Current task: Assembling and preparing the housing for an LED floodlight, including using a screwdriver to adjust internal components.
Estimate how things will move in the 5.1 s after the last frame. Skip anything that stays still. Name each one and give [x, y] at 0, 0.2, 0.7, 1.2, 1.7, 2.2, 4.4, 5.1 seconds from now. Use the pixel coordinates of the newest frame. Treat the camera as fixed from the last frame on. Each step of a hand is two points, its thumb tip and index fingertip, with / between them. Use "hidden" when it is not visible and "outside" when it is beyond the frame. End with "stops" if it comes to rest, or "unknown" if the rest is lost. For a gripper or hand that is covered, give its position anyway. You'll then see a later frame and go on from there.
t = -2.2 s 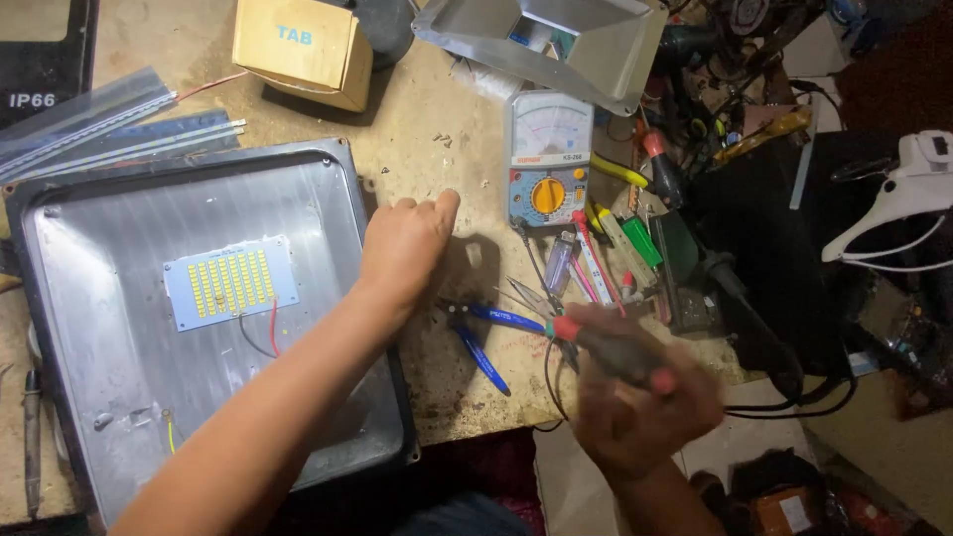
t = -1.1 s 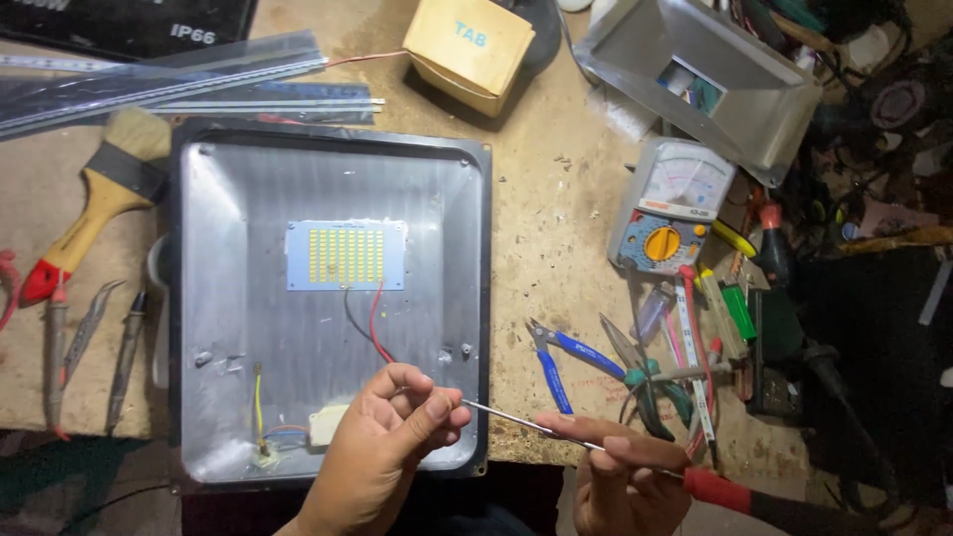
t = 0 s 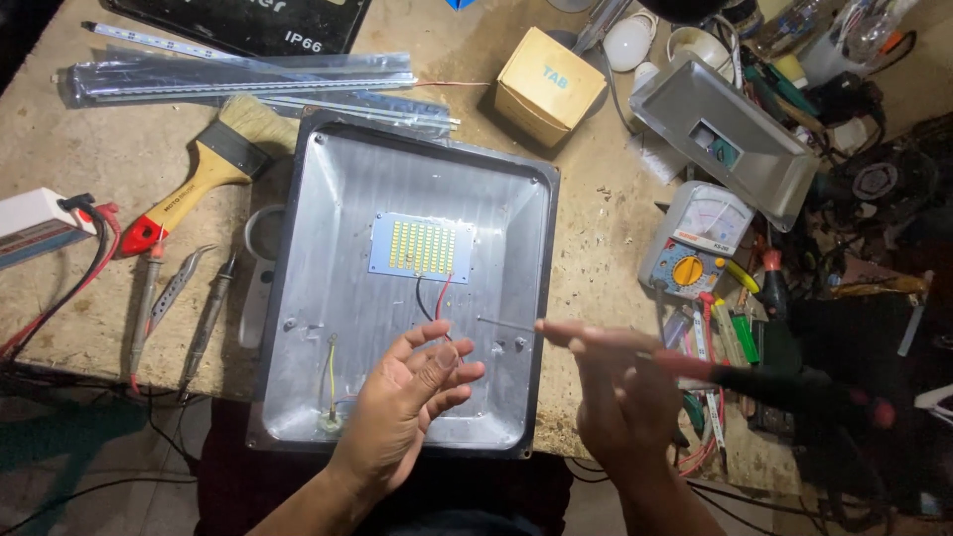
red and black screwdriver: [677, 365] [597, 292] [553, 266] [529, 270] [522, 250] [511, 250] [759, 339] [713, 361]
small screw: [478, 317] [475, 289] [461, 278] [461, 279] [457, 280] hidden [463, 282] [463, 282]
left hand: [450, 350]/[451, 327] [376, 357]/[375, 337] [246, 361]/[251, 357] [181, 373]/[191, 372] [230, 349]/[221, 346] [556, 264]/[544, 216] unknown
right hand: [580, 348]/[576, 339] [529, 295]/[530, 285] [501, 277]/[499, 266] [473, 282]/[499, 276] [463, 273]/[469, 268] [479, 278]/[493, 250] [765, 346]/[876, 337] [723, 374]/[765, 375]

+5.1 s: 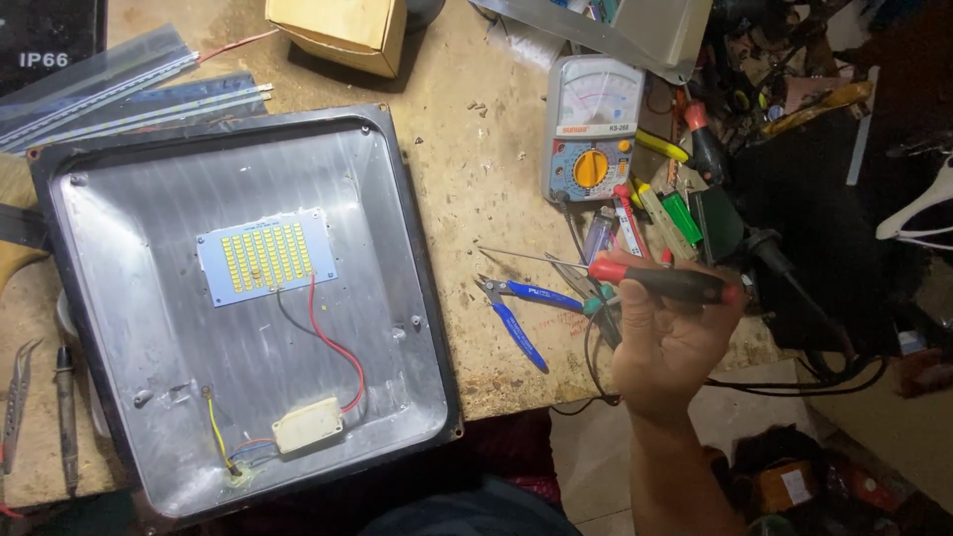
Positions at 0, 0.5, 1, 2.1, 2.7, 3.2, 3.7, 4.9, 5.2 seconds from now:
red and black screwdriver: [614, 272] [605, 269] [650, 264] [602, 293] [587, 308] [533, 339] [382, 330] [81, 254] [91, 254]
small screw: [478, 246] [475, 250] [450, 264] [395, 334] [383, 340] [326, 327] [171, 387] hidden hidden
right hand: [628, 284]/[672, 272] [616, 282]/[660, 267] [691, 268]/[704, 236] [632, 294]/[655, 251] [622, 312]/[648, 271] [562, 348]/[628, 298] [445, 305]/[457, 301] [28, 308]/outside [37, 307]/outside

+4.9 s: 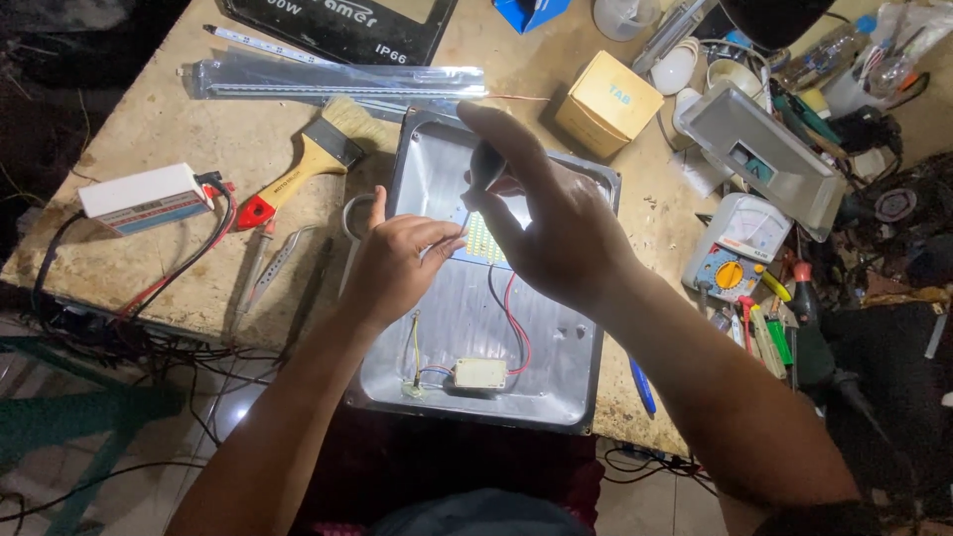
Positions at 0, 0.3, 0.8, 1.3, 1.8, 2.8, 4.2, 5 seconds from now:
red and black screwdriver: [479, 182] [482, 184] [491, 185] [498, 195] [494, 201] [515, 193] [641, 248] [648, 236]
left hand: [464, 248]/[462, 236] [463, 250]/[463, 238] [461, 248]/[461, 230] [248, 391]/[239, 384] [275, 426]/[258, 425] [291, 415]/[276, 409] [290, 410]/[271, 408] [298, 410]/[276, 404]
right hand: [476, 198]/[476, 123] [480, 199]/[481, 126] [470, 198]/[490, 135] [486, 206]/[508, 148] [481, 212]/[509, 156] [496, 201]/[544, 146] [634, 257]/[695, 212] [616, 248]/[708, 199]

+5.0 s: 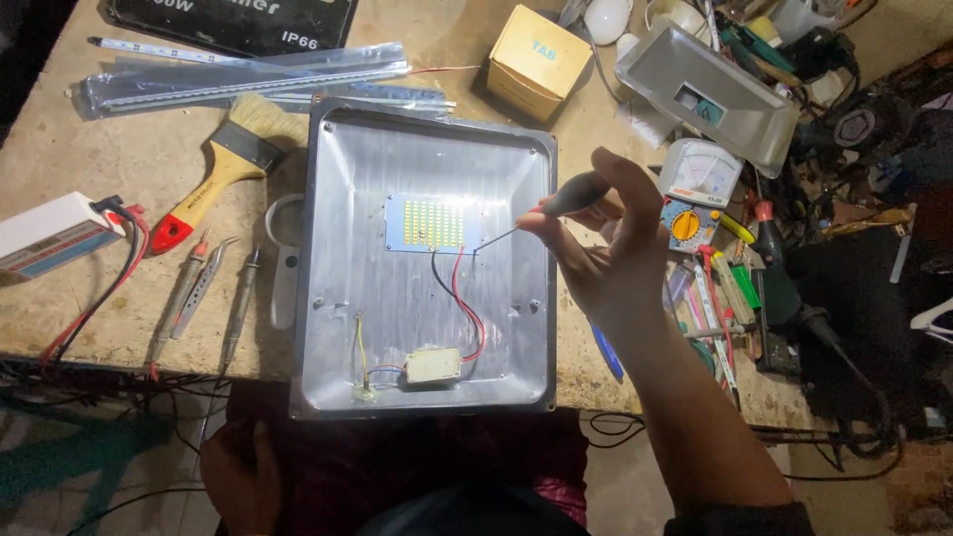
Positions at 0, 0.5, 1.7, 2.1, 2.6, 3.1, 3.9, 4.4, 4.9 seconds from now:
red and black screwdriver: [548, 208] [535, 210] [677, 268] [783, 374] [812, 373] [794, 353] [660, 219] [642, 261] [630, 271]
left hand: [261, 429]/[238, 427] [258, 422]/[256, 440] [314, 410]/[294, 397] [493, 310]/[476, 267] [505, 297]/[477, 261] [506, 301]/[480, 253] [260, 344]/[254, 349] [257, 325]/[265, 371] [258, 317]/[260, 330]
right hand: [523, 225]/[597, 161] [517, 230]/[573, 164] [650, 263]/[842, 280] [764, 363]/[937, 391] [779, 366]/[944, 394] [795, 356]/[930, 379] [667, 253]/[704, 253] [639, 299]/[663, 284] [615, 310]/[646, 281]

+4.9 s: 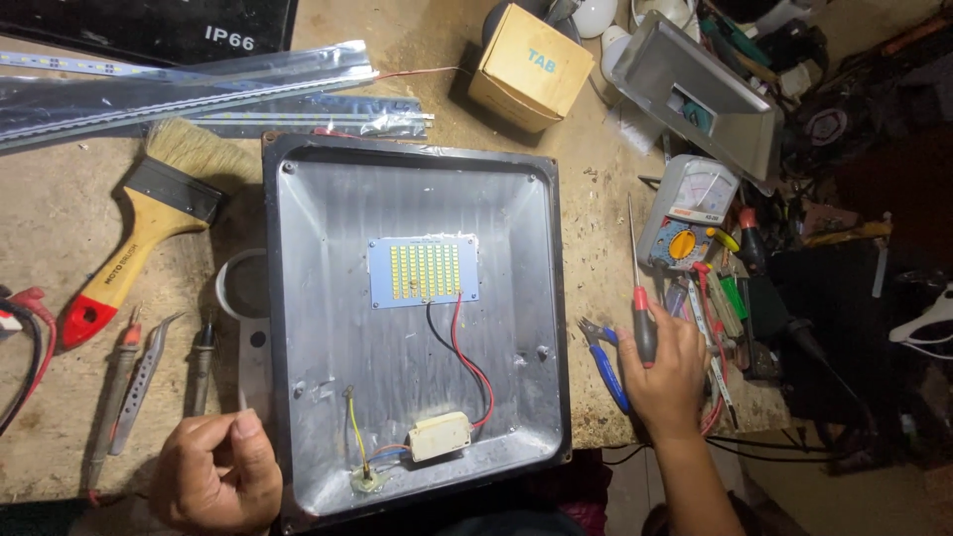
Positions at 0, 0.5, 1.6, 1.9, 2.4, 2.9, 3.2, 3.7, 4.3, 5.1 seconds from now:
red and black screwdriver: [640, 299] [642, 320] [609, 305] [609, 305] [609, 305] [595, 283] [606, 285] [638, 305] [723, 343] [651, 347]
black rectangular gasket frame: [420, 325] [420, 325] [420, 325] [420, 325] [420, 325] [420, 325] [420, 325] [420, 325] [407, 312] [384, 306]
left hand: [240, 415]/[242, 426] [226, 408]/[225, 410] [405, 355]/[399, 313] [425, 353]/[410, 328] [419, 352]/[407, 322] [265, 453]/[248, 498] [214, 465]/[203, 501] [220, 458]/[212, 485] [302, 249]/[275, 231] [288, 194]/[248, 169]
right hand: [622, 336]/[651, 303] [638, 373]/[666, 343] [595, 428]/[605, 401] [596, 427]/[607, 401] [596, 396]/[605, 372] [554, 334]/[554, 299] [566, 334]/[575, 304] [620, 355]/[624, 329] [746, 388]/[763, 369] [669, 374]/[680, 362]

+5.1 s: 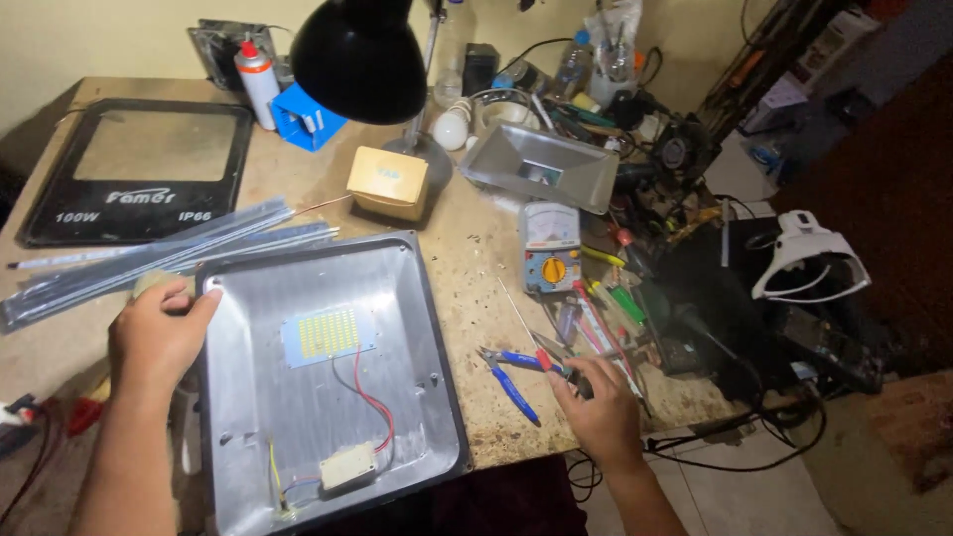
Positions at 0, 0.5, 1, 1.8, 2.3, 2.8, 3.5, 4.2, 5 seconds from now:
silver floodlight reflector: [539, 167] [540, 167] [555, 155] [324, 337] [324, 341] [321, 338] [324, 340] [327, 332] [327, 332]
black rectangular gasket frame: [325, 380] [325, 373] [329, 374] [331, 352] [335, 360] [330, 358] [333, 364] [333, 359] [335, 368]
left hand: [212, 296]/[190, 288] [216, 319]/[199, 313] [196, 308]/[185, 295] [186, 306]/[167, 293] [194, 306]/[177, 293] [194, 307]/[176, 294] [210, 310]/[194, 299] [196, 306]/[179, 293] [210, 310]/[193, 299]
right hand: [556, 376]/[566, 363] [603, 190]/[600, 198] [616, 215]/[615, 223] [434, 337]/[434, 335] [425, 349]/[424, 337] [438, 335]/[436, 330] [373, 409]/[372, 406] [383, 397]/[372, 393] [386, 396]/[371, 391]

